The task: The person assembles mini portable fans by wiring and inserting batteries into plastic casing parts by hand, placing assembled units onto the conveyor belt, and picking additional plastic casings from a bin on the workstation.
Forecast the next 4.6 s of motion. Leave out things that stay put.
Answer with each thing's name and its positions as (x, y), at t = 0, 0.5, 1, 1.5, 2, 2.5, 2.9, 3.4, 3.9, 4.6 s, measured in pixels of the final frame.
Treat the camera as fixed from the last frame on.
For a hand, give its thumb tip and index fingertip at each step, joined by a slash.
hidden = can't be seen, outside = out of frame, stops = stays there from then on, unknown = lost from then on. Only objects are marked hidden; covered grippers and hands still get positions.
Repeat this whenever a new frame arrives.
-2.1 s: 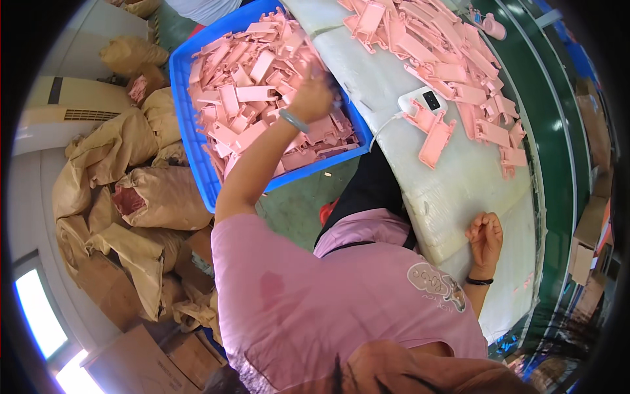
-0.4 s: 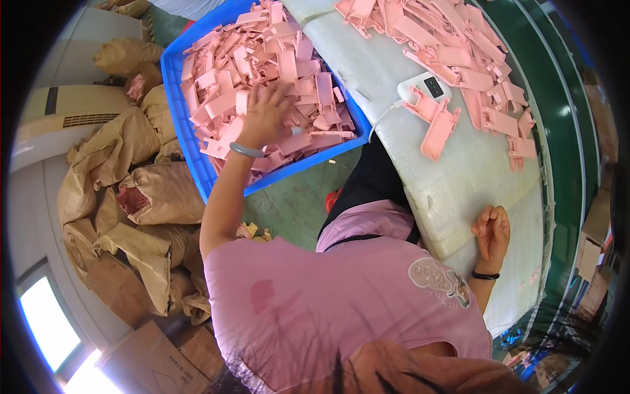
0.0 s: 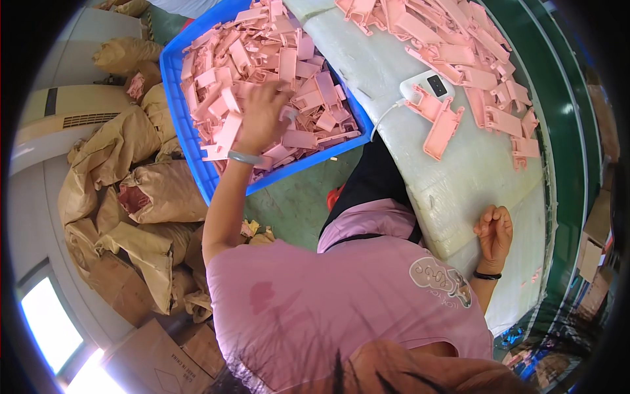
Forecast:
left hand: (288, 116)/(292, 98) (294, 120)/(302, 107) (274, 96)/(281, 75) (235, 83)/(232, 66) (262, 121)/(270, 102) (391, 172)/(423, 156) (433, 187)/(457, 176) (415, 177)/(450, 170) (422, 171)/(449, 160) unknown
right hand: (502, 217)/(495, 217) (504, 218)/(496, 217) (503, 219)/(496, 217) (502, 218)/(495, 216) (502, 220)/(491, 217) (487, 309)/(502, 304) (476, 321)/(488, 319) (474, 319)/(486, 319) unknown

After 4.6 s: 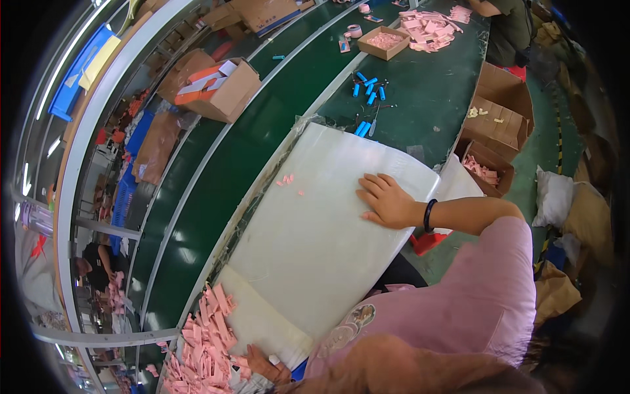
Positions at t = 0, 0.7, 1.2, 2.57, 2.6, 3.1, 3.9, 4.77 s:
pink mini fan assembly with wired head and battery: (348, 38) (348, 38) (348, 38) (338, 45) (337, 45) (293, 77) (243, 285) (247, 299)
right hand: (365, 214)/(361, 191) (367, 226)/(359, 202) (369, 223)/(361, 200) (334, 58)/(331, 56) (333, 56)/(331, 55) (297, 61)/(288, 48) (289, 267)/(270, 267) (298, 293)/(296, 290)

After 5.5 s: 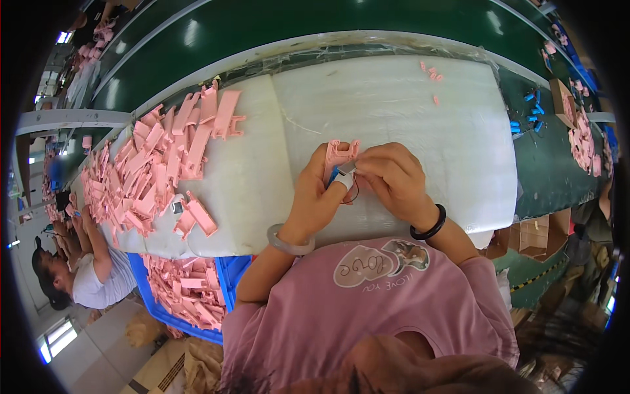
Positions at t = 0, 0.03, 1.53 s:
pink mini fan assembly with wired head and battery: (343, 163) (343, 162) (354, 156)
left hand: (338, 180)/(349, 145) (339, 180)/(350, 145) (352, 155)/(361, 149)

